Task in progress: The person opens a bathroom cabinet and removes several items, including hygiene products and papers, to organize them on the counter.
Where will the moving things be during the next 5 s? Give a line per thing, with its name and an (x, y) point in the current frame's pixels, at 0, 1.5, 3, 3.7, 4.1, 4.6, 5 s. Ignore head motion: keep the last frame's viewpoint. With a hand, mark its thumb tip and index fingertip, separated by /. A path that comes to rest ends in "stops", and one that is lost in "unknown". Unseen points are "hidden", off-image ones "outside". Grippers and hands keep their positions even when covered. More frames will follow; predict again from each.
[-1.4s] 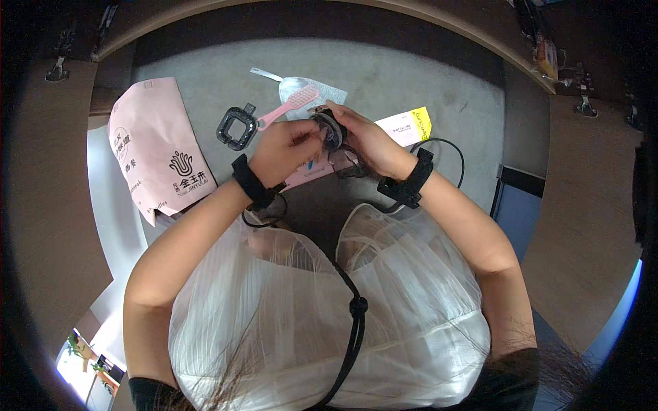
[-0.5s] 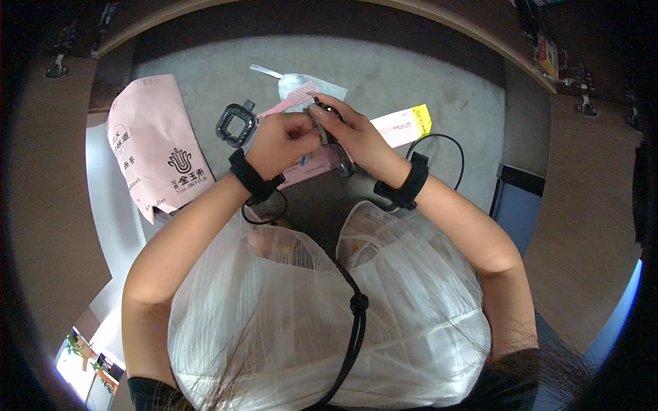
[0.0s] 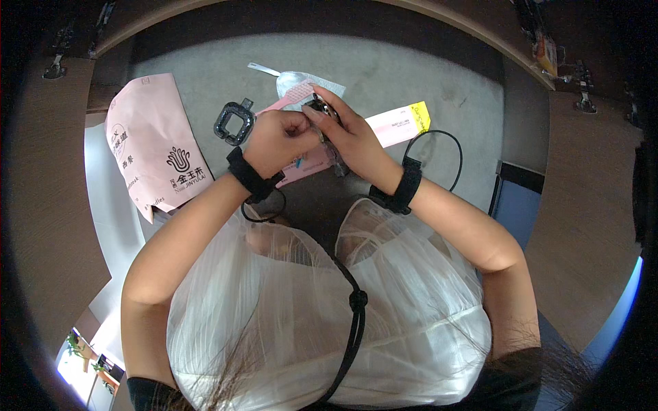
round chrome drain core with dark translucent body: (327, 129) (328, 127) (326, 120) (326, 121) (326, 119) (323, 111) (323, 112)
left hand: (314, 136)/(302, 142) (310, 130)/(304, 142) (306, 125)/(306, 129) (305, 117)/(297, 125) (302, 121)/(292, 126) (302, 124)/(300, 121) (299, 130)/(296, 131)
right hand: (315, 119)/(315, 93) (324, 104)/(309, 100) (339, 92)/(314, 95) (329, 103)/(316, 93) (326, 109)/(317, 88) (317, 120)/(320, 90) (323, 131)/(323, 94)

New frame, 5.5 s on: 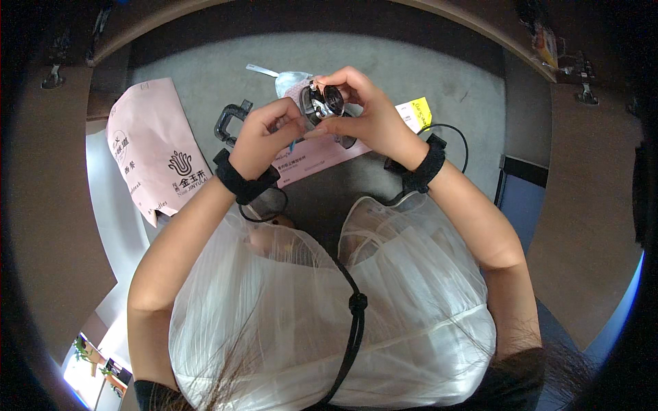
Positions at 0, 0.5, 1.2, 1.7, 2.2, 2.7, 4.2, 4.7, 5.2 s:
round chrome drain core with dark translucent body: (324, 106) (328, 107) (329, 110) (329, 121) stops
left hand: (298, 128)/(298, 130) (303, 128)/(304, 127) (309, 127)/(309, 131) (312, 127)/(312, 128) stops
right hand: (323, 130)/(324, 87) (331, 126)/(323, 84) (336, 123)/(326, 87) (340, 113)/(320, 88) stops

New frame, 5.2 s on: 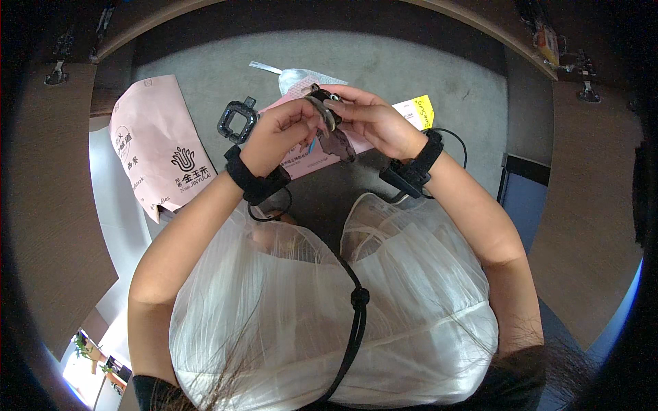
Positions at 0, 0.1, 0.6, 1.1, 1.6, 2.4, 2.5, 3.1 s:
round chrome drain core with dark translucent body: (330, 120) (330, 120) (326, 116) (303, 128) (307, 143) (316, 167) (315, 168) (297, 161)
left hand: (314, 124)/(318, 125) (314, 124)/(318, 125) (314, 115)/(312, 135) (293, 128)/(294, 143) (301, 153)/(308, 148) (318, 165)/(316, 168) (319, 165)/(318, 166) (291, 166)/(299, 151)
right hand: (338, 107)/(319, 88) (339, 107)/(319, 88) (318, 130)/(327, 97) (306, 144)/(307, 105) (314, 157)/(311, 130) (321, 188)/(315, 165) (321, 189)/(315, 164) (337, 138)/(338, 113)

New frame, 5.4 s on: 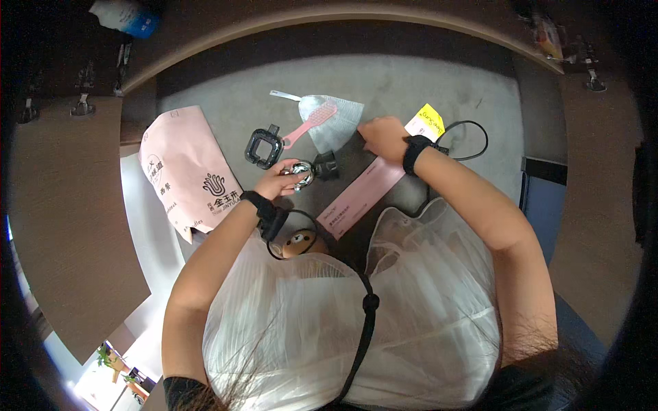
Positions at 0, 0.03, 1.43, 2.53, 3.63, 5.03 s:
small pink brush: (311, 122) (311, 122) (330, 119) (317, 129) (309, 137) (309, 137)
left hand: (302, 175)/(301, 163) (302, 175)/(302, 164) (301, 169)/(294, 149) (276, 165)/(266, 153) (274, 138)/(268, 145) (276, 141)/(266, 145)
right hand: (368, 139)/(368, 137) (368, 140)/(368, 137) (344, 126)/(348, 117) (326, 128)/(329, 117) (365, 133)/(359, 129) (367, 136)/(358, 125)

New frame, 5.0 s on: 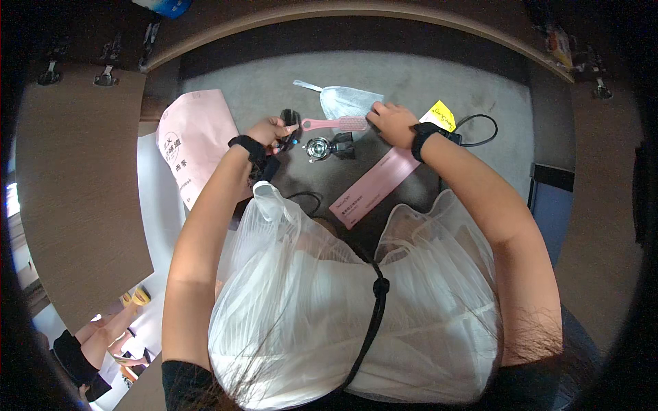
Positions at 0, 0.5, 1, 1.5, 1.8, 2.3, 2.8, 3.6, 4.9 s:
black square drain frame: (290, 127) (277, 142) (284, 138) (283, 141) (288, 139) (282, 143) (283, 141) stops
coral cloth in clear plastic wrap: hidden hidden outside outside outside outside outside (363, 117) (419, 80)
left hand: (294, 127)/(284, 131) (289, 164)/(276, 152) (292, 160)/(285, 144) (290, 155)/(290, 143) (295, 151)/(295, 141) (293, 158)/(290, 144) (295, 158)/(288, 143) (290, 124)/(289, 116) outside
right hand: (382, 129)/(374, 118) (372, 81)/(368, 69) (345, 15)/outside outside outside outside outside (404, 108)/(390, 98) unknown

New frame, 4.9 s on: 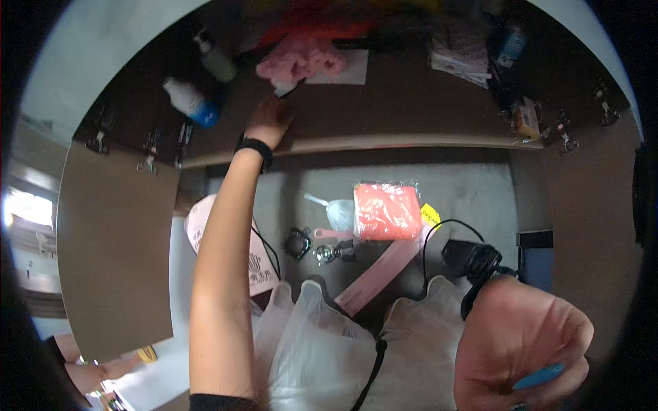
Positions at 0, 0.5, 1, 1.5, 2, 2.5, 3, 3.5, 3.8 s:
fluffy pink shower cap: (301, 60) (304, 66) (275, 57) (360, 237) (348, 237) stops
slim makeup brush: hidden hidden (278, 106) (278, 106) (279, 106) (281, 107) (318, 207) (324, 223) (322, 222)
left hand: (289, 118)/(281, 102) (296, 100)/(287, 69) (253, 60)/(240, 50) (339, 241)/(344, 223) (263, 125)/(260, 108) (273, 126)/(274, 118) (316, 220)/(319, 210) (323, 233)/(327, 222) (323, 228)/(326, 215)
right hand: outside (419, 200)/(415, 187) (407, 158)/(403, 156) (396, 164)/(391, 162) (394, 163)/(390, 160) (387, 170)/(382, 166) (330, 175)/(322, 174) (335, 190)/(329, 176) (335, 191)/(328, 173)

